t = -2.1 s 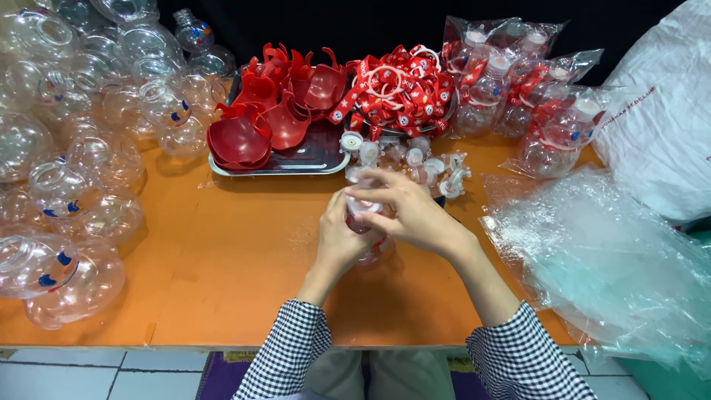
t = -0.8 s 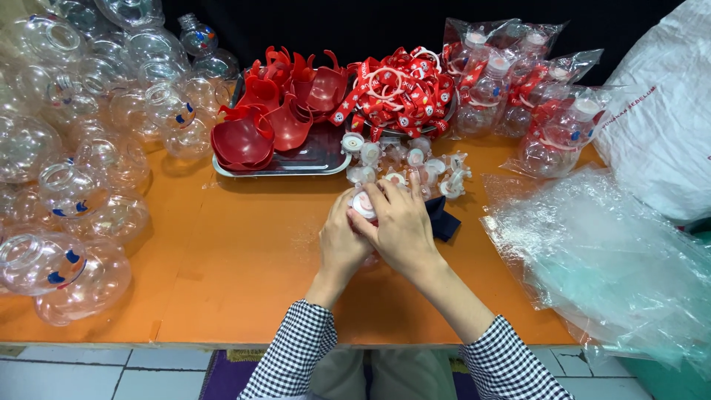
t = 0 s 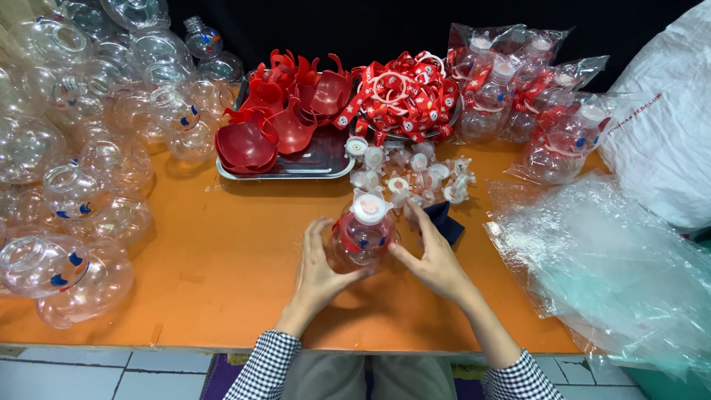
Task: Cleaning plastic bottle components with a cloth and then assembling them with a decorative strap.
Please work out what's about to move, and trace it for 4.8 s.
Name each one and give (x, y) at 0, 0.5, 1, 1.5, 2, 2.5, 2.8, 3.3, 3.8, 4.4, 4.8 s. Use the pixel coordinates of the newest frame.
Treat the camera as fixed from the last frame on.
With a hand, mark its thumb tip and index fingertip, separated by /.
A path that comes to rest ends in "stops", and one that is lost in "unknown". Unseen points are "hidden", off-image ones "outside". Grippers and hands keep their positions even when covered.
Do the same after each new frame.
clear snowman bottle with white cap: (363, 233) (329, 201) (320, 189) stops
red printed strap with pink ring: hidden hidden hidden (430, 104) (423, 86) (436, 165) (427, 226) (427, 229) (424, 221) (410, 253) (404, 256)
left hand: (373, 274)/(332, 222) (329, 238)/(300, 193) (318, 218)/(297, 198) (400, 215)/(396, 190) (405, 225)/(400, 199) (409, 224)/(378, 199) (397, 240)/(392, 236) (428, 294)/(430, 241) (394, 247)/(386, 243) (390, 245)/(392, 244) (375, 270)/(386, 228)
right hand: (390, 245)/(408, 196) (348, 245)/(365, 204) (386, 170)/(398, 144) (416, 149)/(420, 120) (433, 107)/(443, 76) (469, 167)/(482, 130) (469, 201)/(461, 177) (442, 219)/(458, 183) (454, 214)/(474, 189) (402, 239)/(416, 217) (418, 242)/(423, 234)

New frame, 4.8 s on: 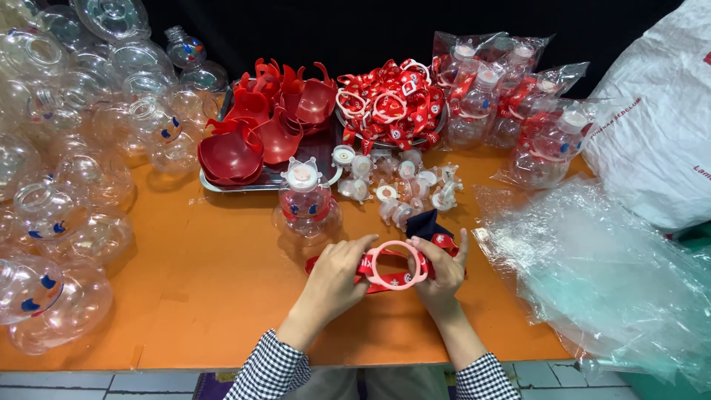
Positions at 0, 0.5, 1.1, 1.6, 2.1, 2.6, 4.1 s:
red printed strap with pink ring: (393, 267) (386, 262) (369, 243) (372, 239) (359, 238) (363, 242) (372, 250)
left hand: (365, 281)/(374, 238) (322, 249)/(340, 228) (259, 244)/(276, 208) (272, 235)/(266, 220) (251, 233)/(245, 218) (258, 229)/(266, 235) (276, 263)/(279, 247)
right hand: (406, 252)/(411, 243) (419, 248)/(413, 239) (462, 222)/(459, 218) (476, 220)/(470, 217) (462, 223)/(452, 221) (460, 220)/(448, 228) (466, 221)/(455, 222)

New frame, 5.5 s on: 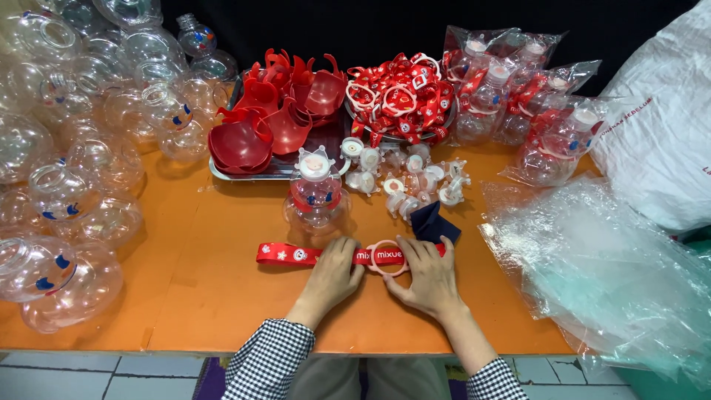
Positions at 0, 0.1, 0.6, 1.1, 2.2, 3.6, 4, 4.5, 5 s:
red printed strap with pink ring: (361, 256) (361, 256) (360, 258) (358, 260) (330, 270) (337, 273) (335, 273) (351, 269) (377, 261)
left hand: (357, 266)/(358, 250) (363, 277)/(365, 248) (361, 258)/(358, 245) (350, 257)/(350, 258) (389, 297)/(390, 253) (395, 293)/(391, 269) (388, 290)/(390, 259) (378, 297)/(373, 249) (318, 269)/(327, 243)
right hand: (384, 277)/(396, 238) (383, 281)/(395, 241) (377, 272)/(388, 240) (365, 284)/(369, 231) (398, 270)/(389, 264) (422, 277)/(427, 291) (400, 278)/(398, 253) (400, 264)/(392, 266) (413, 288)/(410, 247)

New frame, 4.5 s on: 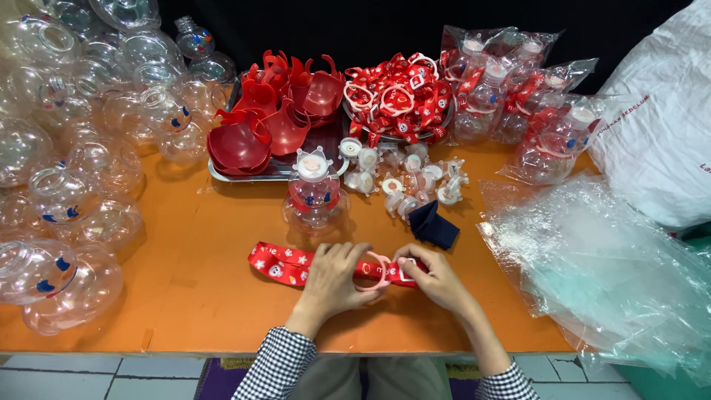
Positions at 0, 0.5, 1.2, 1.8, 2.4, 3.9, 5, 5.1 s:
clear snowman bottle with white cap: (314, 196) (314, 196) (314, 196) (314, 196) (309, 189) (367, 265) (359, 241) (359, 241)
red printed strap with pink ring: (350, 268) (375, 259) (365, 242) (364, 243) (365, 244) (353, 223) (342, 217) (341, 218)
dark navy cloth: (433, 226) (433, 226) (433, 226) (433, 226) (433, 226) (433, 226) (449, 200) (448, 198)
left hand: (378, 295)/(372, 247) (317, 268)/(326, 242) (273, 253)/(281, 239) (290, 244)/(275, 205) (336, 214)/(283, 171) (340, 231)/(339, 219) (334, 226)/(334, 215) (335, 226)/(334, 215)
right hand: (399, 262)/(391, 264) (412, 286)/(409, 245) (450, 241)/(442, 232) (451, 249)/(449, 228) (430, 217)/(445, 212) (374, 298)/(377, 239) (429, 227)/(424, 219) (427, 226)/(426, 219)

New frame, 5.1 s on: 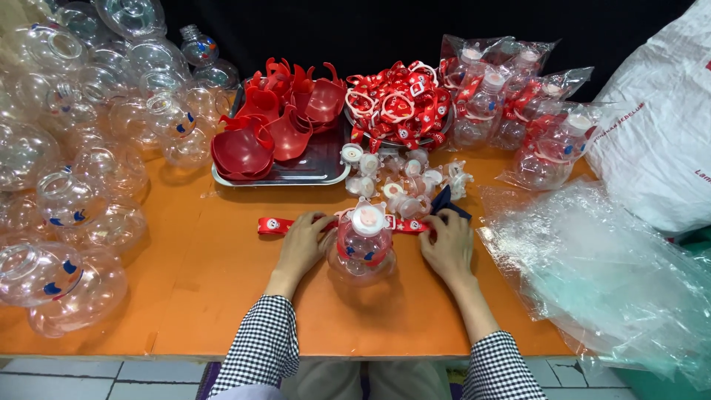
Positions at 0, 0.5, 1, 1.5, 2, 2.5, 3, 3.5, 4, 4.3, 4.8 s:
red printed strap with pink ring: (342, 223) (337, 220) (333, 222) (336, 222) (340, 208) (351, 211) (359, 223) (358, 225) (361, 225) (362, 227) (358, 231)
left hand: (336, 231)/(335, 220) (336, 234)/(335, 220) (330, 228)/(329, 209) (310, 233)/(323, 200) (376, 277)/(352, 223) (349, 245)/(336, 232) (374, 233)/(373, 191) (365, 232)/(357, 203) (389, 234)/(371, 183) (381, 233)/(361, 181) (384, 238)/(352, 199)
right hand: (427, 232)/(426, 224) (398, 205)/(397, 200) (381, 224)/(376, 219) (382, 228)/(380, 217) (388, 186)/(387, 176) (397, 195)/(396, 183) (407, 207)/(404, 197) (382, 226)/(397, 209) (398, 211)/(402, 211) (400, 220)/(402, 220) (393, 230)/(386, 220)

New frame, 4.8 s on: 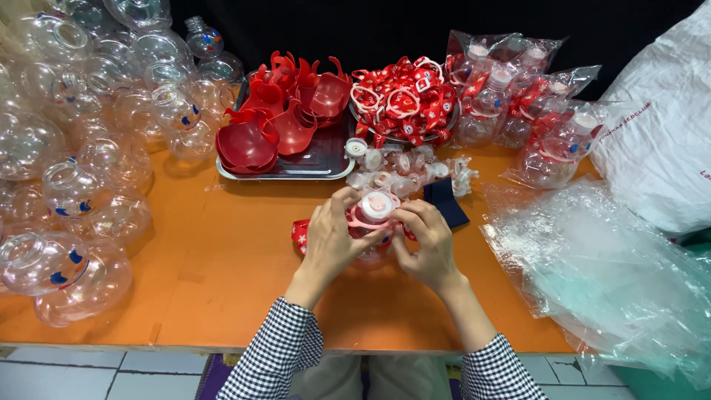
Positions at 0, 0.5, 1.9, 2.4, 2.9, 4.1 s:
red printed strap with pink ring: (361, 226) (363, 227) (352, 223) (359, 226) (356, 229) (341, 240)
left hand: (387, 233)/(356, 193) (346, 196)/(353, 187) (347, 200)/(342, 206) (358, 203)/(348, 212) (349, 201)/(353, 214) (341, 221)/(360, 203)
right hand: (396, 226)/(390, 216) (388, 194)/(385, 191) (391, 196)/(387, 200) (393, 194)/(382, 198) (384, 198)/(382, 201) (381, 207)/(379, 212)

